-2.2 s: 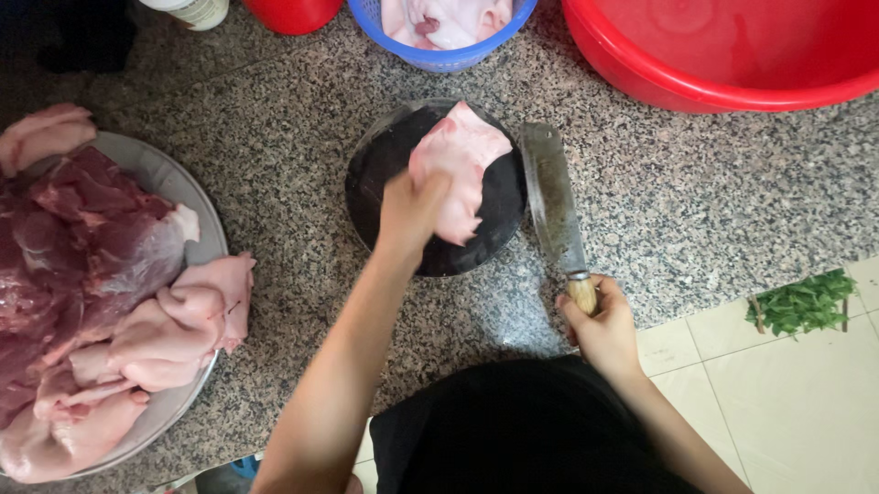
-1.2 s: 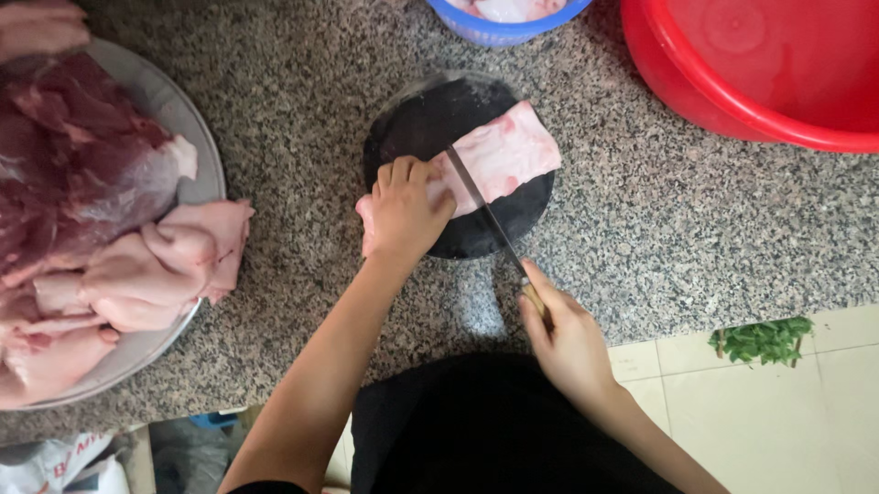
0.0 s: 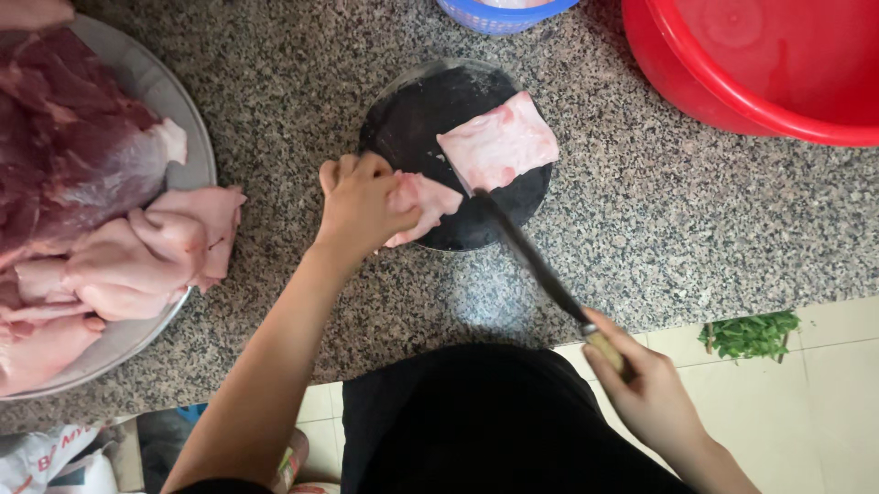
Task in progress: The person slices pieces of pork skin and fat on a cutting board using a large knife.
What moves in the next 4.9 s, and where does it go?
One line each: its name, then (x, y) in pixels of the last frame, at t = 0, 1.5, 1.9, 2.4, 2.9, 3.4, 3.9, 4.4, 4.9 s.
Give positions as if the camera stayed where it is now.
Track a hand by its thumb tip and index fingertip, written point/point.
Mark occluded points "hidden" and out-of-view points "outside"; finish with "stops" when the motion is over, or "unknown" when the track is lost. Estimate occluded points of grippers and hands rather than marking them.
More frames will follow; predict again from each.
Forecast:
large knife with wooden handle: (547, 279) (673, 190) (660, 208) (633, 189) (650, 213) (632, 202) (620, 202) (629, 209) (594, 200)
squarish piece of pork skin: (500, 143) (527, 228) (507, 194) (497, 186) (489, 205) (477, 166) (498, 163) (489, 205) (486, 214)
ragged piece of pork skin: (419, 204) (334, 232) stops
left hand: (415, 212)/(400, 187) (539, 185)/(520, 182) (496, 225)/(505, 233) (485, 208)/(490, 195) (506, 212)/(487, 185) (461, 168)/(442, 173) (490, 153)/(479, 164) (470, 107)/(466, 91) (502, 196)/(477, 181)
right hand: (584, 352)/(583, 308) (657, 281)/(665, 243) (646, 296)/(656, 259) (624, 287)/(636, 247) (637, 301)/(650, 265) (624, 291)/(635, 255) (615, 293)/(627, 258) (623, 293)/(632, 261) (596, 289)/(606, 254)

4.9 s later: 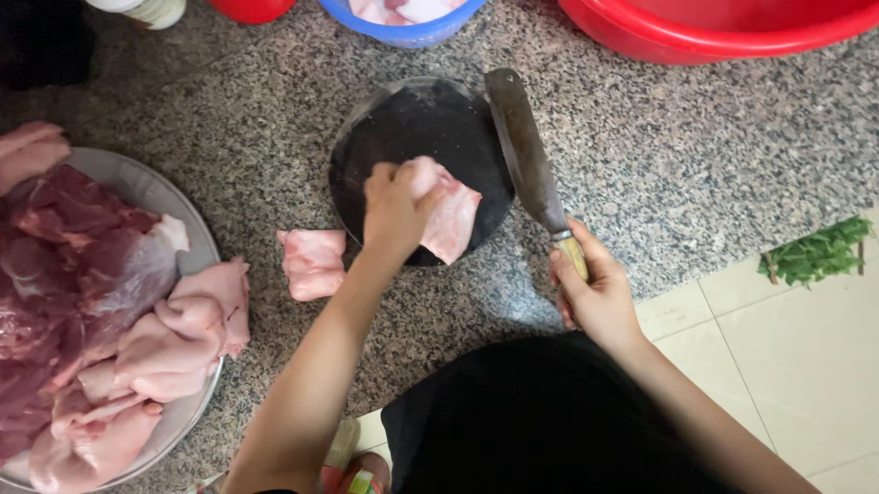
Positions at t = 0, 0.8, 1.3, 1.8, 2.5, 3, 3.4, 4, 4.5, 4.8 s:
large knife with wooden handle: (532, 167) (505, 147) (526, 181) (478, 207) (458, 182) (437, 162) (461, 208) (533, 295) (554, 225) (524, 196)
squarish piece of pork skin: (439, 209) (418, 164) (419, 163) (409, 167) (399, 164) (401, 170) (409, 184) (419, 184) (403, 162) (400, 166)
left hand: (445, 188)/(421, 180) (424, 174)/(412, 141) (411, 181)/(396, 146) (412, 174)/(392, 134) (417, 176)/(400, 134) (418, 174)/(395, 133) (419, 176)/(396, 133) (423, 207)/(393, 157) (475, 248)/(437, 180) (445, 207)/(437, 182)
right hand: (555, 256)/(561, 217) (535, 253)/(541, 217) (550, 260)/(569, 222) (510, 283)/(518, 236) (485, 261)/(497, 217) (467, 241)/(476, 197) (485, 290)/(496, 244) (593, 369)/(585, 320) (589, 317)/(601, 270) (552, 288)/(567, 240)

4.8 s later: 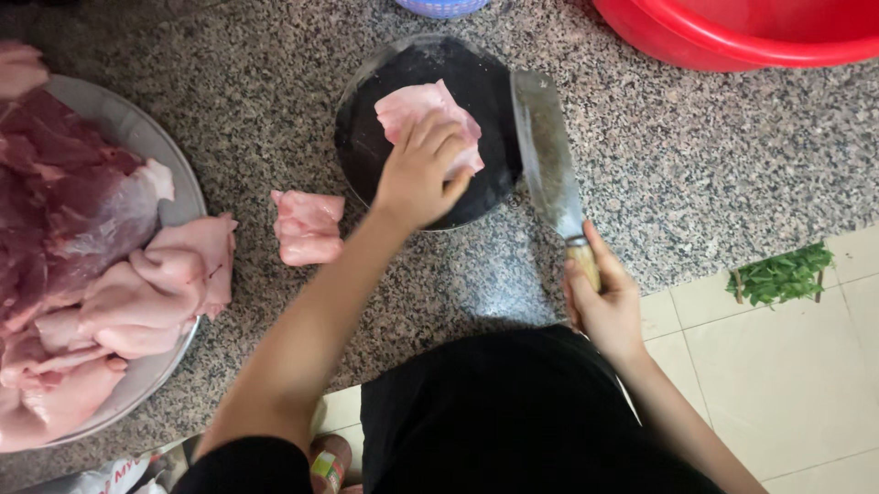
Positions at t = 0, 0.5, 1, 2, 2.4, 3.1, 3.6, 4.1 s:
large knife with wooden handle: (554, 172) (494, 137) (486, 164) (461, 152) (475, 200) (497, 151) (458, 141) (436, 109)
left hand: (471, 173)/(467, 145) (444, 133)/(443, 112) (429, 128)/(399, 77) (433, 132)/(395, 81) (424, 128)/(387, 80) (420, 114)/(422, 93) (405, 107)/(385, 60) (404, 106)/(378, 60)
right hand: (570, 266)/(589, 220) (511, 232)/(529, 182) (518, 252)/(530, 209) (478, 230)/(491, 184) (508, 278)/(516, 231) (520, 248)/(537, 201) (476, 223)/(489, 181) (460, 187)/(470, 143)

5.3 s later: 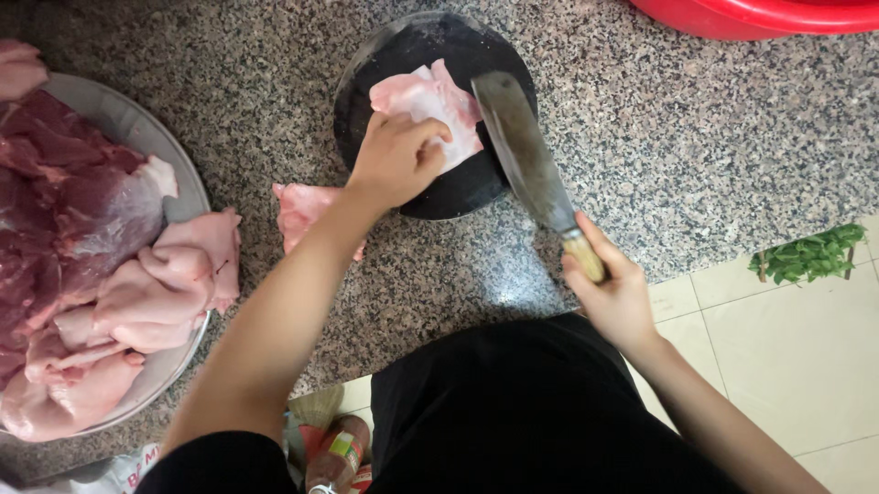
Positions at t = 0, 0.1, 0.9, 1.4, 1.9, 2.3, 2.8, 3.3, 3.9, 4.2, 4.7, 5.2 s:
large knife with wooden handle: (533, 172) (511, 148) (454, 142) (433, 107) (478, 170) (486, 133) (447, 140) (477, 213) (446, 106) (437, 131) (427, 111) (443, 154)
left hand: (437, 151)/(435, 151) (422, 128)/(418, 129) (385, 78)/(370, 92) (388, 85)/(375, 102) (370, 101)/(354, 116) (402, 185)/(430, 173) (421, 159)/(416, 155) (393, 171)/(388, 163) (404, 113)/(367, 118) (387, 101)/(365, 101) (388, 100)/(371, 111) (380, 104)/(361, 106)
right hand: (564, 263)/(577, 215) (541, 246)/(556, 198) (483, 225)/(493, 184) (467, 184)/(476, 139) (521, 252)/(524, 205) (521, 229)/(534, 175) (484, 227)/(491, 179) (522, 292)/(526, 243) (466, 203)/(482, 154) (465, 214)/(478, 169) (457, 194)/(465, 151) (475, 227)/(484, 186)

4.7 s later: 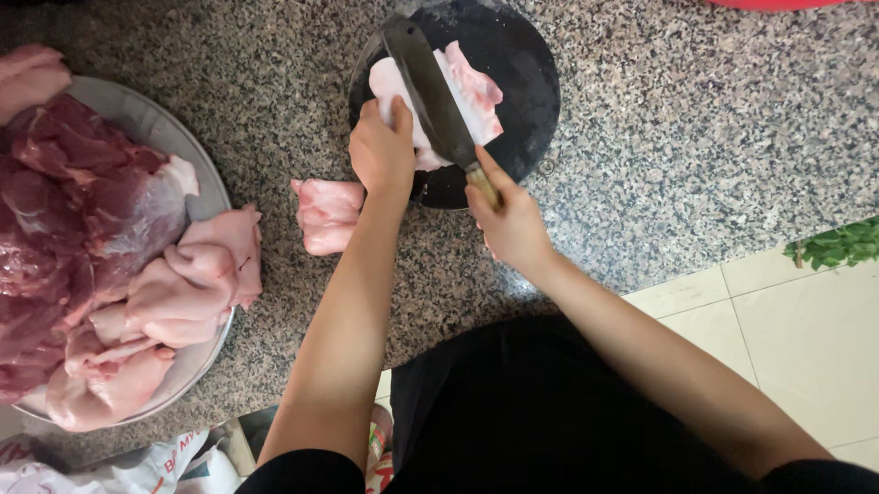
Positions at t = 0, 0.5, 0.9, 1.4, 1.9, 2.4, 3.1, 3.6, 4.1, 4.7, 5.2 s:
large knife with wooden handle: (438, 110) (455, 154) (474, 180) (445, 135) (420, 113) (426, 127) (563, 112) (658, 80) (553, 105) (505, 109) (583, 111)
squarish piece of pork skin: (434, 104) (433, 101) (431, 97) (430, 109) (428, 107) (427, 105) (446, 114) outside outside stops
ragged piece of pork skin: (328, 214) (328, 214) (328, 214) (328, 214) (328, 214) (328, 214) (328, 214) (328, 214) (348, 216) (357, 208) (452, 98)
left hand: (399, 98)/(383, 109) (392, 102)/(373, 105) (380, 115)/(359, 123) (384, 94)/(368, 93) (381, 91)/(366, 96) (371, 94)/(358, 96) (449, 97)/(411, 76) outside (324, 161)/(299, 142) (353, 199)/(350, 210) (414, 106)/(421, 91)
right hand: (469, 195)/(479, 150) (488, 229)/(498, 186) (517, 258)/(528, 209) (491, 215)/(497, 168) (462, 192)/(466, 143) (467, 203)/(475, 156) (579, 215)/(600, 165) (647, 191)/(680, 143) (572, 204)/(593, 152) (533, 210)/(550, 155) (594, 213)/(620, 160)

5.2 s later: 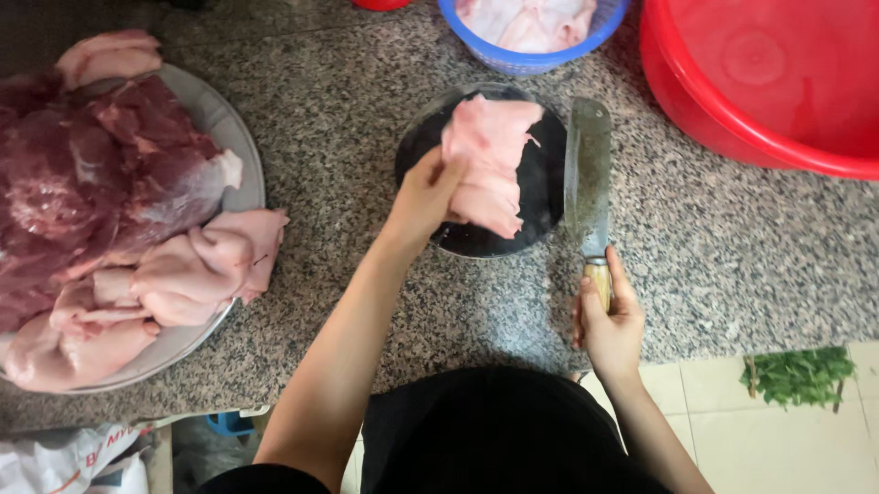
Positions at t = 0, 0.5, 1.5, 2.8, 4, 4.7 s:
large knife with wooden handle: (589, 199) (591, 198) (628, 202) (572, 207) (549, 220) (558, 260)
ragged piece of pork skin: (489, 162) (501, 169) (512, 159) (494, 158) (493, 166) (493, 170)
left hand: (457, 160)/(462, 151) (518, 201)/(521, 215) (481, 96)/(483, 74) (511, 162)/(499, 119) (511, 166)/(496, 121) (509, 167)/(490, 124)
right hand: (584, 284)/(612, 245) (588, 280)/(615, 242) (614, 286)/(643, 253) (601, 281)/(607, 243) (570, 290)/(575, 254) (584, 328)/(587, 289)

